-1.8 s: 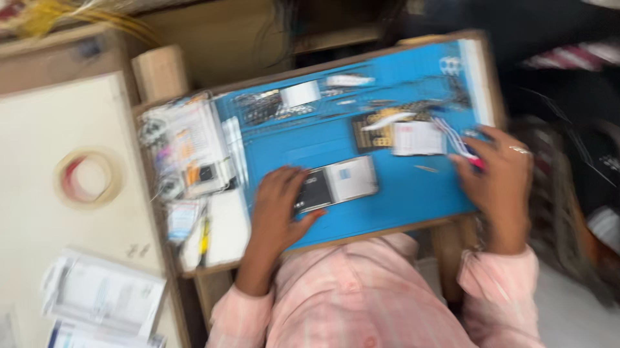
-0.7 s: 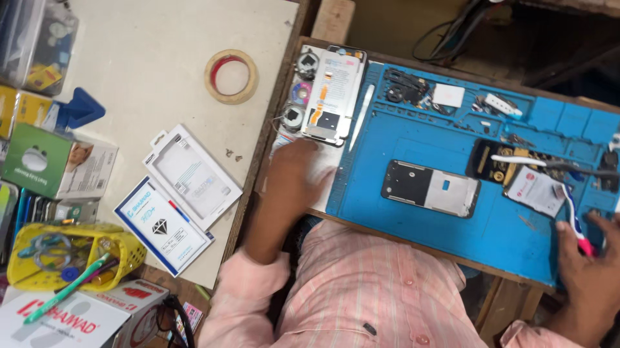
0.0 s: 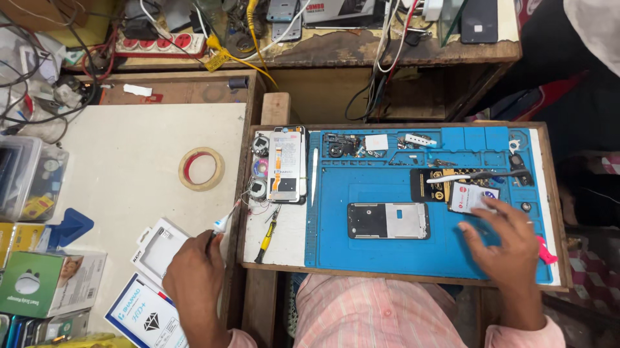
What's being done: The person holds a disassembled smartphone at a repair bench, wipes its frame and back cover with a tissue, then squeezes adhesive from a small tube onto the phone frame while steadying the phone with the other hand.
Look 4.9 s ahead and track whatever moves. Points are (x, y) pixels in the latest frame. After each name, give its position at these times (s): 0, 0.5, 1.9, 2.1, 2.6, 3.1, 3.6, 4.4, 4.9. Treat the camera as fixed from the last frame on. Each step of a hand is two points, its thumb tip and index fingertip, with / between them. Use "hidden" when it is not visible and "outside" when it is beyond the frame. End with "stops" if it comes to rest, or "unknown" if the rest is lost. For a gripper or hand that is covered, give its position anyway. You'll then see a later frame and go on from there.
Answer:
white adhesive tube: (224, 221) (406, 223) (523, 228) (497, 227) (462, 226) (444, 229) (443, 228) (433, 227) (434, 224)
small black tube cap: (210, 241) (373, 240) hidden hidden (332, 178) stops
left hand: (215, 237)/(209, 235) (388, 235)/(383, 242) (359, 222)/(354, 226) (331, 184)/(327, 173) (432, 239)/(429, 222) (421, 228)/(422, 218) (416, 224)/(418, 218) (405, 227)/(402, 223) (400, 229)/(400, 226)
right hand: (461, 225)/(475, 211) (430, 220)/(405, 225) (547, 221)/(494, 233) (512, 216)/(473, 233) (474, 214)/(448, 226) (450, 217)/(428, 226) (444, 213)/(418, 225) (430, 214)/(409, 228) (428, 213)/(413, 223)

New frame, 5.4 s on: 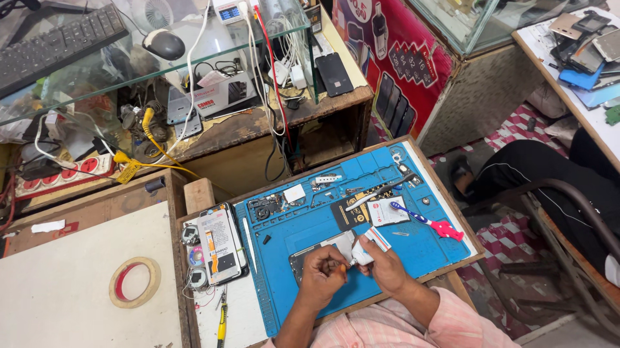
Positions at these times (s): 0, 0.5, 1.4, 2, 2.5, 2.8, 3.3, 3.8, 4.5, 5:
black and silver phone frame: (324, 251) (324, 251) (324, 251) (328, 254) (317, 247) (336, 251) (341, 253) (346, 260) (347, 258) (345, 264)
white adhesive tube: (369, 246) (380, 235) (403, 230) (423, 233) (410, 231) (392, 221) (392, 219) (383, 212) (386, 220) (390, 224)
left hand: (344, 267)/(343, 266) (294, 252)/(300, 252) (256, 238)/(247, 241) (331, 291)/(312, 244) (321, 282)/(289, 245) (336, 286)/(311, 249) (341, 282)/(315, 248) (342, 282)/(320, 249) (341, 282)/(319, 251) (307, 282)/(306, 240)
right hand: (365, 238)/(358, 252) (381, 223)/(369, 240) (410, 216)/(392, 236) (426, 223)/(407, 227) (409, 223)/(396, 214) (370, 224)/(378, 204) (373, 233)/(379, 205) (359, 224)/(369, 203) (381, 218)/(376, 208) (369, 224)/(376, 209)

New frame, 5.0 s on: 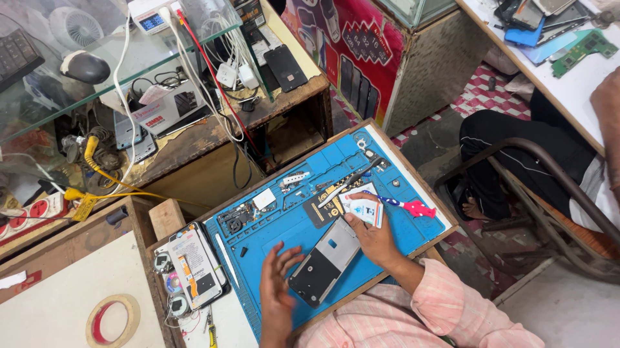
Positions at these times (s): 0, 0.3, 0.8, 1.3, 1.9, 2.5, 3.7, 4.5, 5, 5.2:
black and silver phone frame: (325, 262) (326, 266) (322, 257) (309, 251) (310, 253) (318, 251) (324, 259) stops
white adhesive tube: (366, 211) (360, 210) (375, 201) (367, 214) (355, 225) (370, 231) (343, 210) (340, 212) stops
left hand: (290, 289)/(284, 243) (300, 244)/(339, 243) (300, 238)/(338, 232) (289, 235)/(321, 223) (289, 237)/(320, 226) (297, 236)/(330, 226) (305, 242)/(338, 233) (305, 243)/(338, 236) stops
right hand: (346, 215)/(351, 198) (342, 217)/(346, 199) (381, 198)/(362, 188) (365, 205)/(348, 213) (354, 211)/(347, 225) (377, 211)/(370, 240) (337, 201)/(345, 213) stops

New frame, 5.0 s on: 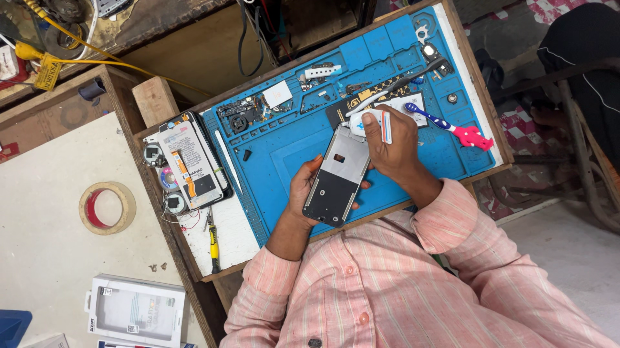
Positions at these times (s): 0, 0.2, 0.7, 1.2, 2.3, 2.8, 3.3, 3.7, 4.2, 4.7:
white adhesive tube: (369, 126) (368, 127) (366, 129) (364, 132) (359, 139) (356, 143) (353, 147) (352, 149) (348, 158) (341, 167)
left hand: (318, 155)/(357, 153) (317, 155)/(355, 154) (316, 156)/(353, 154) (316, 156)/(352, 154) (314, 156)/(352, 154) (313, 156)/(350, 153) (313, 157)/(347, 152) (312, 157)/(345, 155) stops
right hand: (366, 113)/(369, 127) (364, 114)/(371, 131) (362, 118)/(367, 131) (359, 121)/(364, 132) (353, 128)/(362, 135) (349, 134)/(359, 131) (345, 138)/(359, 139) (343, 142)/(356, 143) (337, 150)/(349, 152) (332, 161)/(344, 162)

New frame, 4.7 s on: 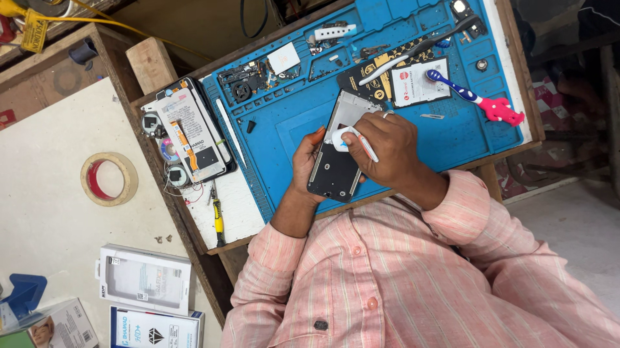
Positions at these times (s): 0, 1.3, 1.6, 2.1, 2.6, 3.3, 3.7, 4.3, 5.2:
black and silver phone frame: (344, 147) (351, 145) (350, 143) (349, 142) (350, 141) (350, 141) (349, 141) (351, 139) (356, 137)
white adhesive tube: (352, 141) (343, 161) (360, 154) (350, 157) (347, 162) (341, 173) (337, 178) (337, 183) (343, 181)
right hand: (342, 134)/(355, 136) (333, 157)/(351, 157) (349, 145)/(361, 152) (341, 151)/(351, 152) (337, 157)/(351, 156) (330, 168)/(345, 163) (326, 175)/(341, 170) (327, 179)/(341, 174) (332, 175)/(346, 173)

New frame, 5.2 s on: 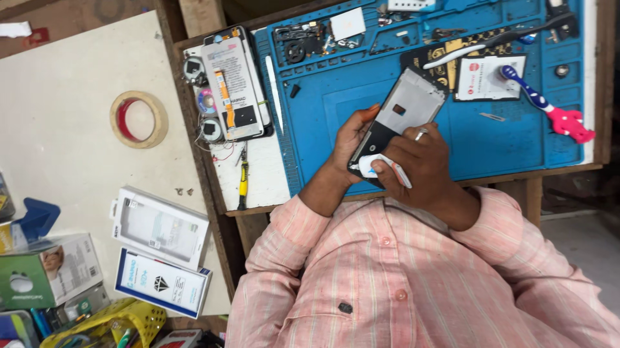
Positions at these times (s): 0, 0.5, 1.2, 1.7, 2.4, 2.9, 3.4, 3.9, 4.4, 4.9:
black and silver phone frame: (397, 125) (396, 126) (397, 129) (396, 130) (392, 127) (348, 96) (348, 105) stops
white adhesive tube: (380, 167) (378, 167) (380, 170) (381, 172) (478, 140) (468, 154) (421, 163) (414, 160) (417, 156) (419, 153)
left hand: (373, 107)/(402, 115) (372, 108)/(400, 116) (372, 111)/(398, 120) (370, 111)/(395, 118) (363, 107)/(406, 106) (305, 99)/(355, 63) (309, 117)/(361, 75) stops
right hand: (371, 159)/(384, 160) (368, 162)/(381, 159) (369, 169)/(385, 163) (369, 172)/(388, 170) (502, 135)/(461, 160) (459, 145)/(458, 149) (412, 154)/(422, 151) (409, 151)/(417, 149) (412, 147)/(418, 147) (416, 144)/(420, 146)

